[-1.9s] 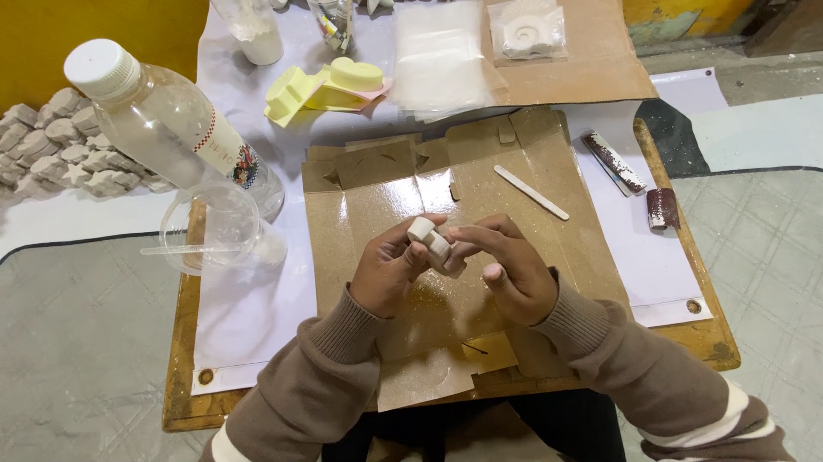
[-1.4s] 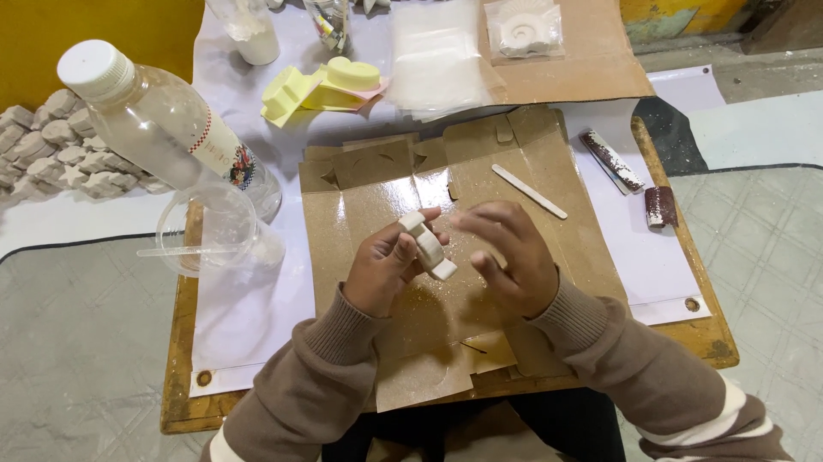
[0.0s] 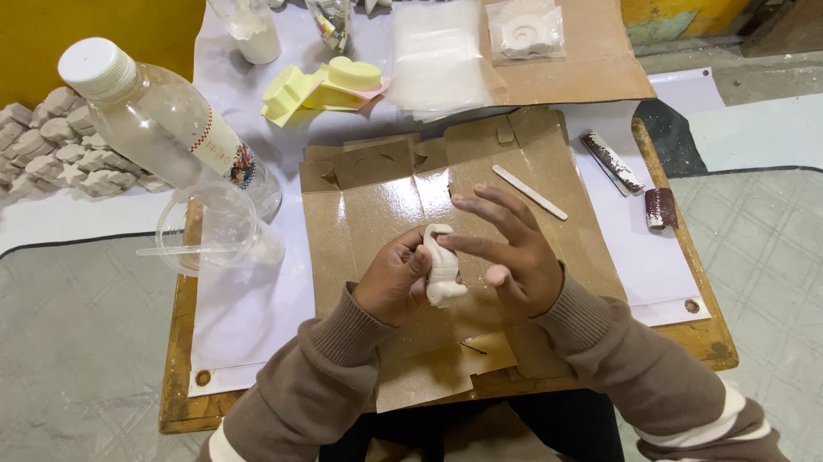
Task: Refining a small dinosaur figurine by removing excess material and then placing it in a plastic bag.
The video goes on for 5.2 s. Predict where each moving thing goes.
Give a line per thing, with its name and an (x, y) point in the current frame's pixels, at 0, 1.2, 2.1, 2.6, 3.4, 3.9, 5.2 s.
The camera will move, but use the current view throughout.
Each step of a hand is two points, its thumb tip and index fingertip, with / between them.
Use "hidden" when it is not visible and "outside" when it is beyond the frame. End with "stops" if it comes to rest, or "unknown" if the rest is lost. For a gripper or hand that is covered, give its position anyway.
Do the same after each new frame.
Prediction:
left hand: (425, 244)/(450, 236) (437, 245)/(428, 218) (440, 254)/(440, 232) (436, 257)/(440, 228) (458, 280)/(427, 214) (470, 284)/(435, 219) (466, 274)/(426, 211)
right hand: (497, 289)/(441, 241) (477, 249)/(464, 211) (457, 240)/(455, 230) (478, 222)/(469, 203) (489, 299)/(446, 219) (493, 305)/(442, 254) (460, 260)/(455, 234)

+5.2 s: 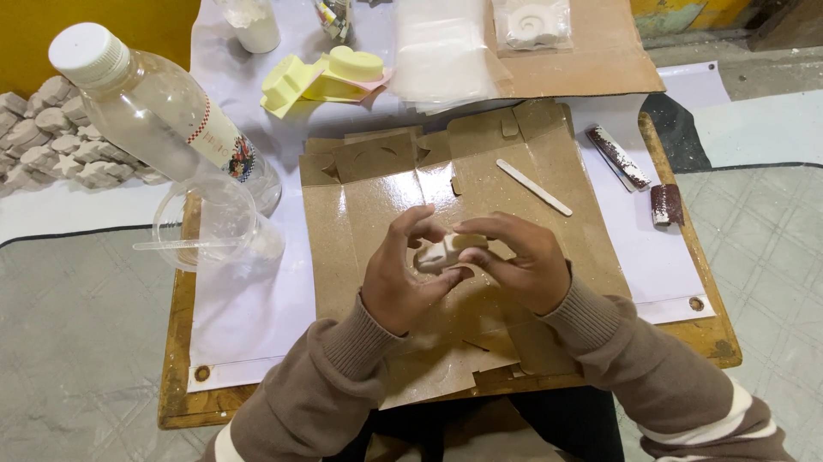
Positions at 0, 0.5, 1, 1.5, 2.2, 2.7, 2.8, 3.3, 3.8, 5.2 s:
white plaster seahorse-shaped figurine: (447, 252) (446, 249) (479, 284) (478, 282) (476, 277) (456, 263) (459, 262) (444, 233) (450, 214) (456, 229)
left hand: (469, 269)/(429, 204) (456, 264)/(417, 208) (481, 293)/(472, 242) (478, 297)/(459, 227) (474, 305)/(448, 209) (464, 275)/(434, 208) (469, 276)/(434, 204) (452, 253)/(411, 197) (394, 202)/(407, 189) (442, 215)/(445, 209)
right hand: (463, 255)/(458, 228) (509, 271)/(454, 233) (546, 236)/(488, 284) (560, 254)/(483, 261) (488, 254)/(494, 241) (503, 280)/(451, 235) (498, 285)/(447, 233) (457, 246)/(444, 208) (457, 227)/(458, 187) (484, 52)/(474, 49)

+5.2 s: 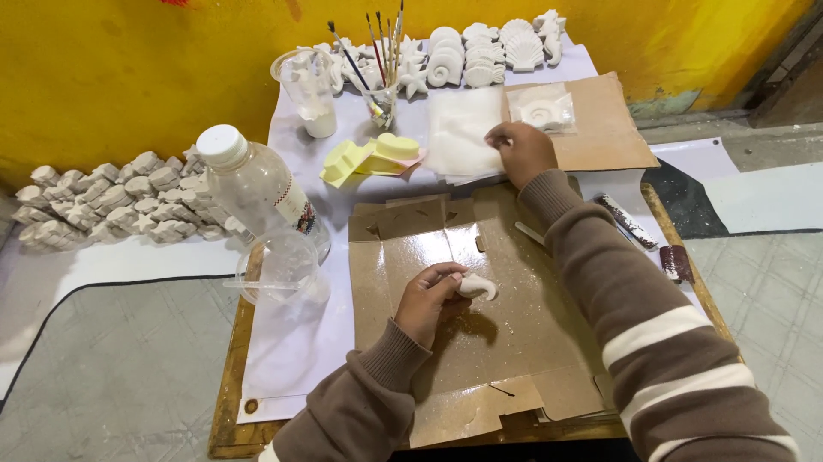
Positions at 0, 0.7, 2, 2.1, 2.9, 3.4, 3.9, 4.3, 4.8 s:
white plaster seahorse-shaped figurine: (475, 286) (452, 274) (547, 251) (549, 255) (520, 290) (536, 268) (521, 293) (527, 280) (530, 280)
clear plastic bag: (464, 131) (445, 318) (485, 354) (485, 352) (474, 370) (472, 376) stops
left hand: (461, 273)/(464, 268) (419, 255)/(443, 259) (482, 291)/(480, 292) (480, 287)/(475, 290) (469, 287)/(467, 286) (476, 304)/(485, 281) (476, 290)/(474, 281) (467, 292)/(470, 281) (461, 293)/(469, 282)
right hand: (496, 142)/(487, 139) (488, 363)/(480, 362) (560, 250)/(539, 230) (561, 254)/(540, 231) (527, 295)/(510, 249) (549, 270)/(539, 227) (525, 300)/(514, 254) (529, 284)/(522, 241) (534, 287)/(526, 243)

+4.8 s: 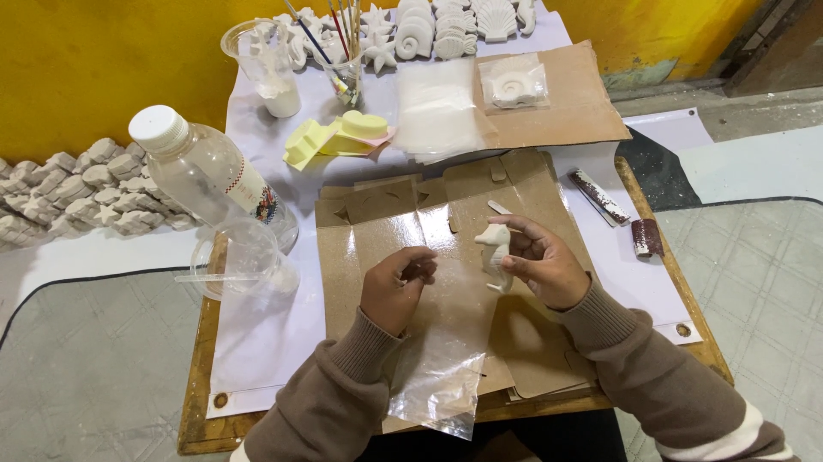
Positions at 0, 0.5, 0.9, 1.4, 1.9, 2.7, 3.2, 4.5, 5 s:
white plaster seahorse-shaped figurine: (496, 255) (492, 267) (491, 264) (497, 260) (484, 254) (473, 271) (470, 270) stops
left hand: (428, 272)/(435, 260) (444, 280)/(436, 266) (441, 277)/(457, 269) (433, 282)/(438, 282) (449, 296)/(454, 298) (448, 281)/(450, 255) (444, 272)/(450, 269) (443, 262)/(446, 268) (453, 278)/(449, 251)
right hand: (499, 262)/(492, 218) (487, 274)/(480, 229) (489, 270)/(481, 226) (493, 260)/(487, 220) (483, 268)/(495, 225) (479, 289)/(471, 249) (475, 288)/(466, 244) (474, 282)/(469, 249) (469, 279)/(466, 247)

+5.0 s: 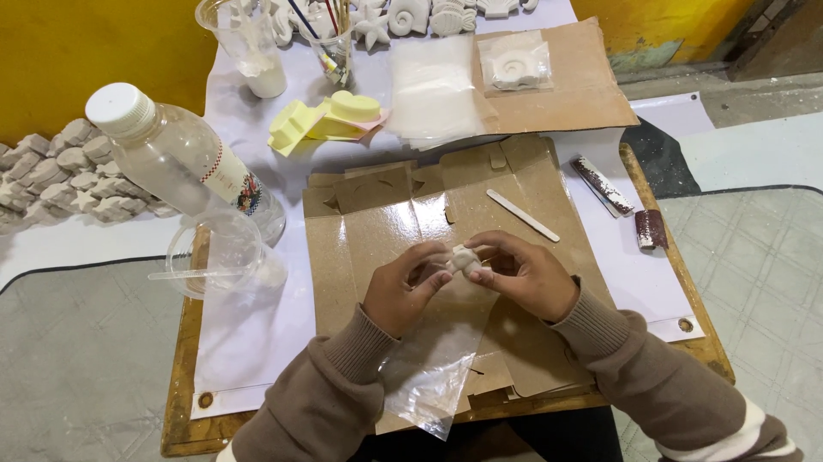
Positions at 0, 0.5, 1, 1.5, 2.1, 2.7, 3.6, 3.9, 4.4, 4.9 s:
white plaster seahorse-shaped figurine: (465, 262) (466, 266) (462, 269) (454, 282) (456, 288) (447, 261) (464, 263) (460, 267) (450, 288) (460, 279)
clear plastic bag: (435, 350) (434, 354) (434, 356) (431, 362) (434, 364) (442, 349) (471, 349) (472, 353) (450, 355) (446, 347)
left hand: (450, 275)/(446, 248) (437, 270)/(444, 265) (434, 269)/(436, 273) (438, 266)/(438, 272) (429, 260)/(439, 265) (435, 256)/(429, 236) (425, 254)/(425, 253) (429, 256)/(435, 264) (425, 255)/(433, 260) (451, 274)/(446, 254)
right hand: (468, 277)/(464, 243) (471, 282)/(467, 248) (468, 282)/(461, 249) (461, 287)/(447, 260) (464, 293)/(449, 263) (477, 257)/(470, 254) (470, 273)/(460, 244) (467, 276)/(454, 251) (459, 294)/(445, 279) (475, 267)/(462, 263)

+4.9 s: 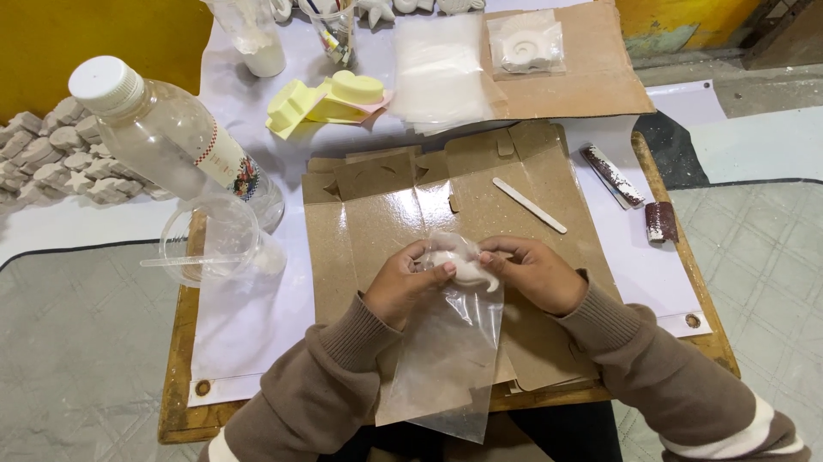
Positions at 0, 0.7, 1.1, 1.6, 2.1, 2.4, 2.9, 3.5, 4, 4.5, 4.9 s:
white plaster seahorse-shaped figurine: (464, 269) (461, 272) (458, 259) (458, 279) (467, 274) (457, 260) (460, 281) (444, 290) (463, 267) (458, 266) (458, 279)
clear plastic bag: (449, 339) (473, 330) (465, 319) (447, 328) (463, 322) (465, 313) (476, 326) (454, 329) (453, 299) (447, 299) (441, 300)
left hand: (455, 265)/(450, 243) (460, 270)/(451, 240) (418, 247)/(424, 247) (424, 248)/(428, 250) (460, 272)/(447, 241) (441, 245)/(440, 236) (448, 260)/(447, 262) (437, 243)/(438, 243) (452, 266)/(447, 243) (451, 268)/(440, 228) (450, 263)/(441, 235)
right hand: (480, 258)/(466, 253) (475, 272)/(470, 233) (473, 261)/(484, 258) (472, 290)/(482, 288) (479, 259)/(480, 239) (481, 257)/(481, 222) (476, 261)/(472, 254) (464, 290)/(461, 281) (498, 235)/(497, 236) (504, 230)/(494, 233) (497, 250)/(503, 273)

